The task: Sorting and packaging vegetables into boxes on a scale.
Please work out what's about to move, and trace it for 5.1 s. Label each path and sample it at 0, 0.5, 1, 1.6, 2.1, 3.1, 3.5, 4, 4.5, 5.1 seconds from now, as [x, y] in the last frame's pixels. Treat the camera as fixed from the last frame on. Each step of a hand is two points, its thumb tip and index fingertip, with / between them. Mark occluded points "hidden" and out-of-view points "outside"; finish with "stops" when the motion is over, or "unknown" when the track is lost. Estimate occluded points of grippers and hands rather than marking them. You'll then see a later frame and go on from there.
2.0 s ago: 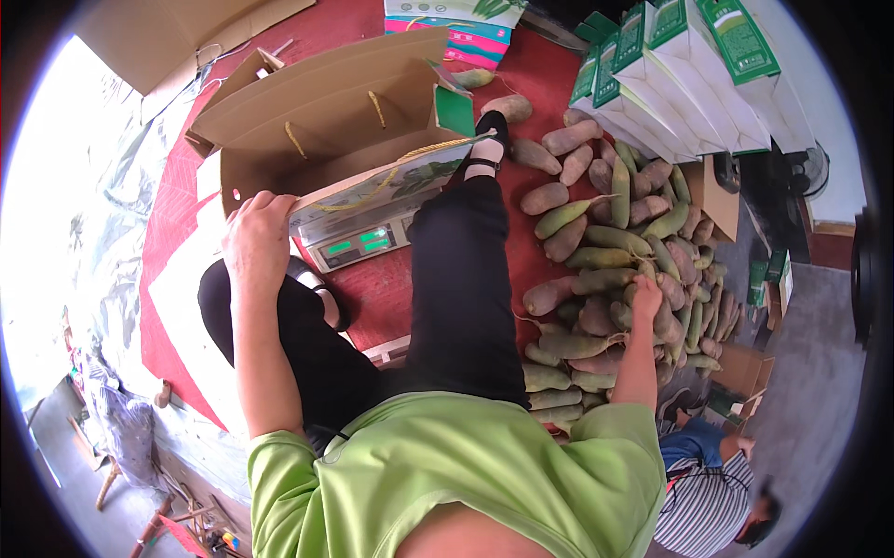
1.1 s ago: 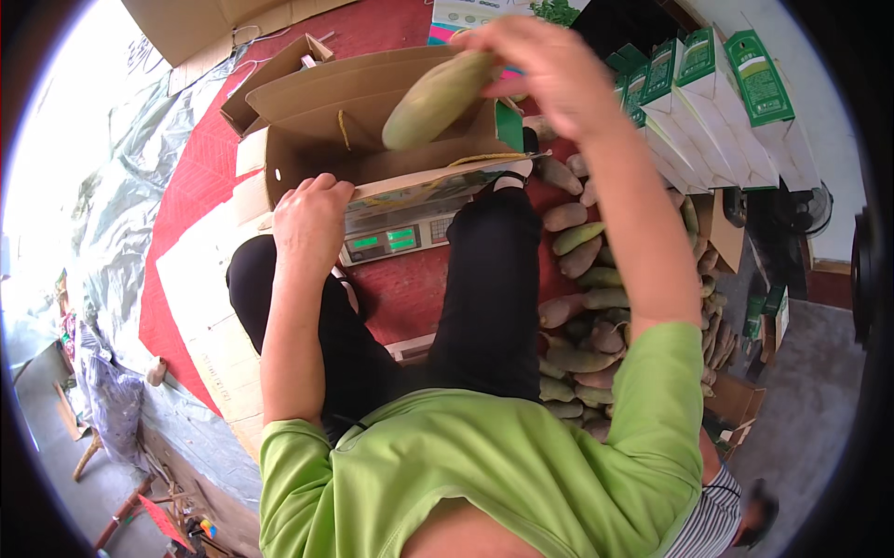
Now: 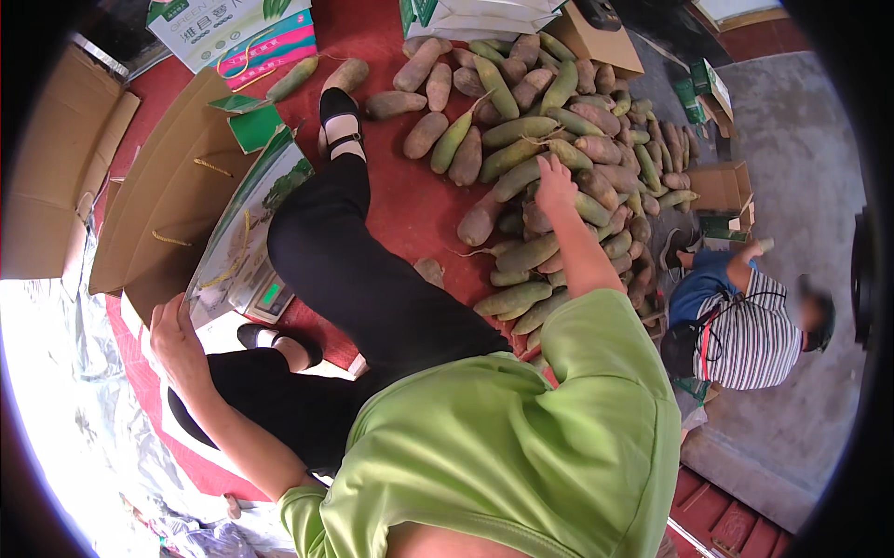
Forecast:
long yellow-green radish: [588, 208] [548, 186] [569, 178] [189, 112] hidden hidden [201, 235] stops
plump green radish: [568, 153] [568, 153] [568, 153] [568, 153] [568, 153] [561, 139] [560, 140] [452, 59] [180, 205] hidden
left hand: [180, 305]/[179, 293] [181, 313]/[181, 297] [191, 307]/[192, 295] [192, 312]/[193, 295] [185, 303]/[183, 292] [181, 313]/[180, 300] [190, 314]/[190, 301] [198, 313]/[197, 297] [198, 311]/[196, 293] [182, 305]/[182, 291]
right hand: [545, 187]/[542, 159] [552, 196]/[554, 195] [576, 145]/[573, 144] outside [160, 180]/[151, 151] [550, 157]/[546, 145] [562, 142]/[560, 145] [557, 21]/[545, 43] [165, 129]/[168, 153] [427, 170]/[427, 157]

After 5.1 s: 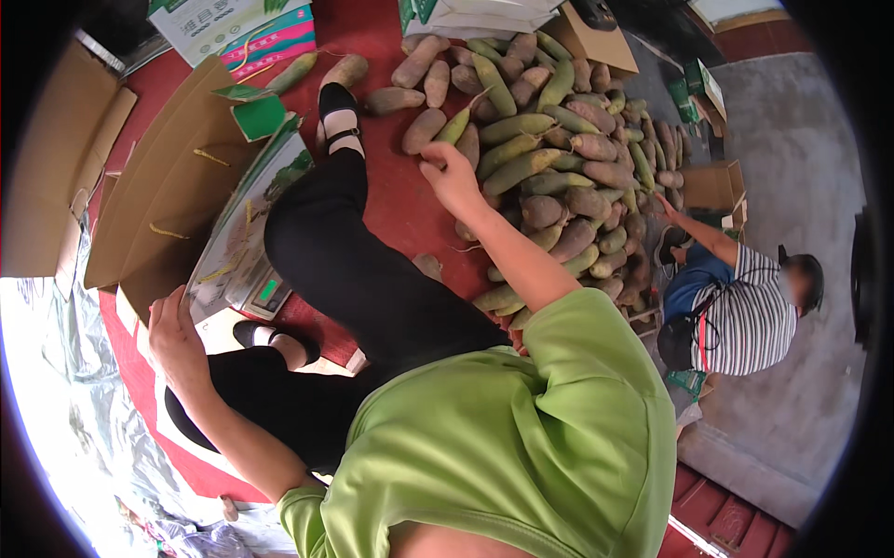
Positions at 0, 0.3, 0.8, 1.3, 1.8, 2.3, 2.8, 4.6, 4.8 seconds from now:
long green radish: [527, 245] [527, 245] [520, 247] [513, 246] [484, 219] [277, 71] hidden hidden hidden
left hand: [179, 302]/[178, 287] [174, 304]/[174, 293] [177, 311]/[176, 298] [199, 311]/[194, 296] [196, 307]/[194, 296] [195, 303]/[194, 296] [183, 299]/[180, 291] [142, 322]/[137, 308] [152, 317]/[147, 301]
right hand: [423, 164]/[422, 151] [490, 212]/[489, 206] [546, 217]/[552, 220] [531, 214]/[531, 214] [509, 186]/[504, 192] outside [384, 78]/[375, 71] [575, 202]/[572, 179] [582, 203]/[577, 186]

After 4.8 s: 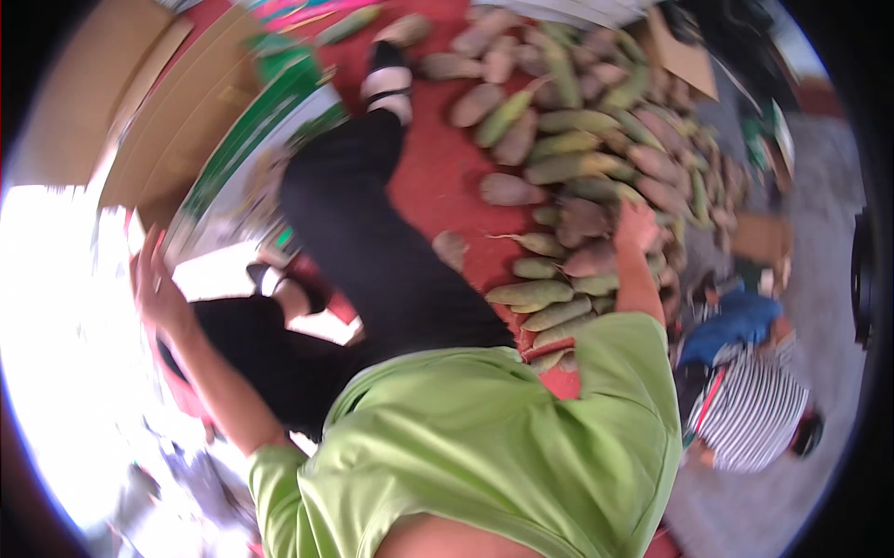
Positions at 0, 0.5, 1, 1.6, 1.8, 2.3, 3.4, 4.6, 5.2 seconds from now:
brownish purple radish: [631, 223] [636, 191] [491, 12] hidden hidden hidden hidden [224, 151] hidden
green radish with yellowish end: [573, 167] [573, 167] [573, 167] [573, 167] [573, 167] [573, 167] [560, 155] [193, 193] hidden
left hand: [156, 247]/[155, 231] [174, 231]/[163, 225] [200, 244]/[188, 243] [189, 240]/[180, 233] [168, 249]/[164, 233] [159, 244]/[157, 229] [169, 234]/[162, 225] [193, 242]/[184, 240] [165, 247]/[164, 236]
right hand: [630, 221]/[629, 202] [622, 203]/[651, 180] [520, 31]/outside [236, 108]/[199, 81] [322, 28]/outside [570, 184]/[575, 175] [606, 147]/[609, 135] [316, 49]/[302, 40] [466, 245]/[463, 245]

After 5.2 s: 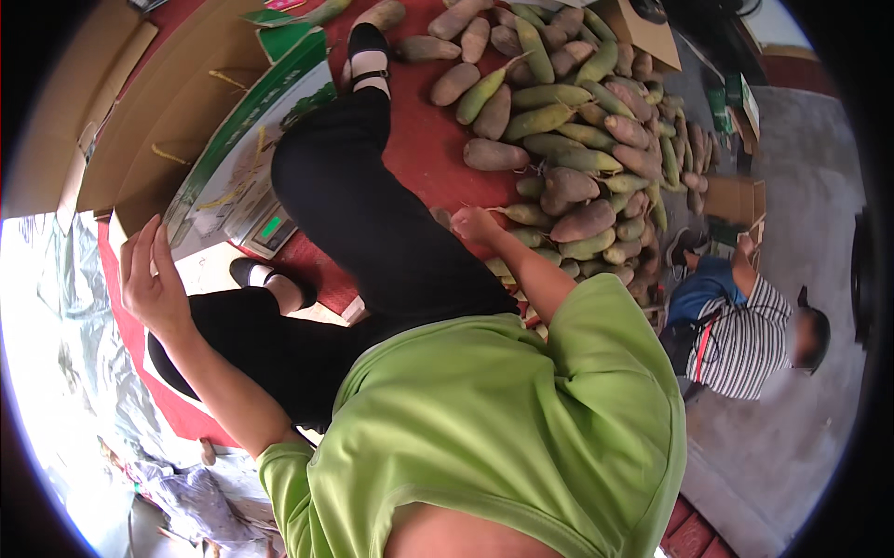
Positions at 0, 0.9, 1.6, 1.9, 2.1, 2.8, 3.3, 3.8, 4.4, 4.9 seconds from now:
left hand: [157, 229]/[156, 217] [149, 219]/[148, 209] [148, 223]/[149, 210] [144, 224]/[146, 210] [145, 225]/[147, 211] [144, 226]/[144, 213] [144, 227]/[144, 210] [164, 222]/[155, 209] [171, 220]/[166, 212] [192, 195]/[195, 189]
right hand: [457, 222]/[454, 222] [463, 228]/[465, 228] [460, 232]/[455, 234] [457, 235]/[455, 237] [457, 232]/[456, 234] [466, 236]/[465, 233] [467, 237]/[470, 237] [475, 228]/[469, 226] [457, 116]/[451, 108] outside

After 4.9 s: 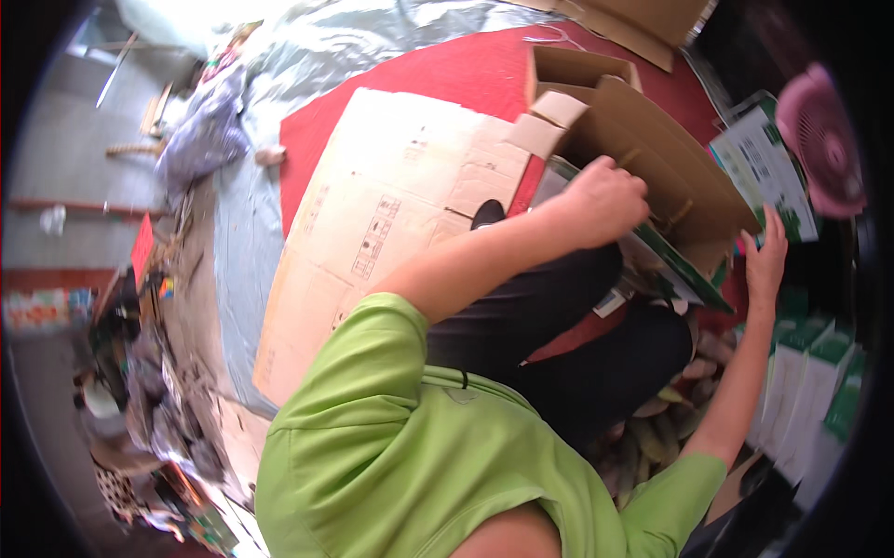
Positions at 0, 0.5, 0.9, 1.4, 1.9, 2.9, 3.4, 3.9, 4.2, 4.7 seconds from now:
green and white cardboard gift box with yellow handles: [645, 195] [616, 170] [431, 145] [303, 298] hidden hidden hidden hidden hidden hidden
left hand: [621, 217]/[623, 218] [550, 162]/[558, 164] [327, 180]/[328, 181] [238, 313]/[242, 310] [265, 251]/[263, 242] [516, 227]/[527, 223] [559, 214]/[568, 210] [586, 211]/[592, 204] [589, 199]/[598, 196] [613, 212]/[627, 208]
right hand: [752, 228]/[766, 206] [739, 155]/[743, 155] [527, 86]/[541, 76] [352, 299]/[354, 292] [390, 232]/[394, 226] [721, 413]/[719, 411] [824, 436]/[813, 443] unknown

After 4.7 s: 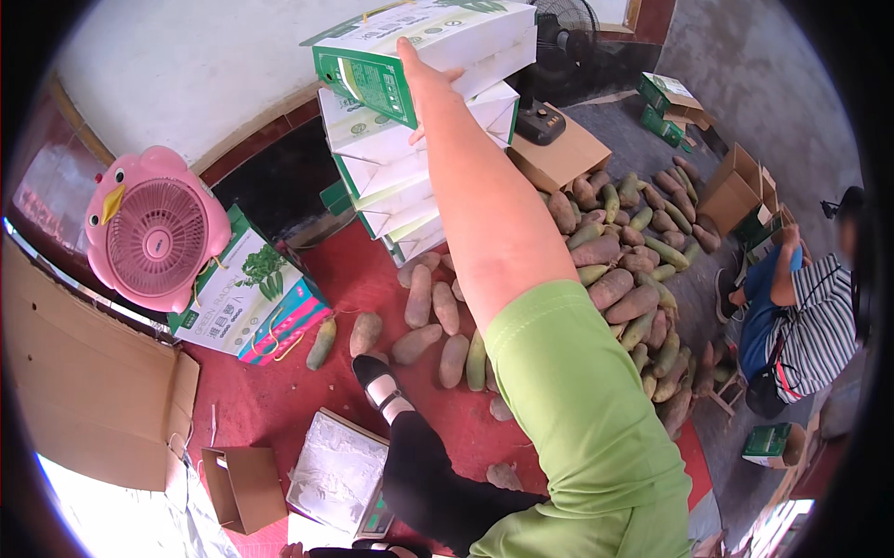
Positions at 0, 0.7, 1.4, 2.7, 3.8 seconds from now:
green and white cardboard gift box with yellow handles: [422, 53] [412, 52] [356, 95] [273, 490] [301, 497]
left hand: [307, 553]/[300, 543] [306, 546]/[303, 536] outside/[302, 548] outside [300, 553]/[297, 546]
right hand: [399, 48]/[463, 78] [403, 51]/[463, 85] [495, 153]/[460, 152] [328, 399]/[338, 398] [522, 430]/[526, 428]

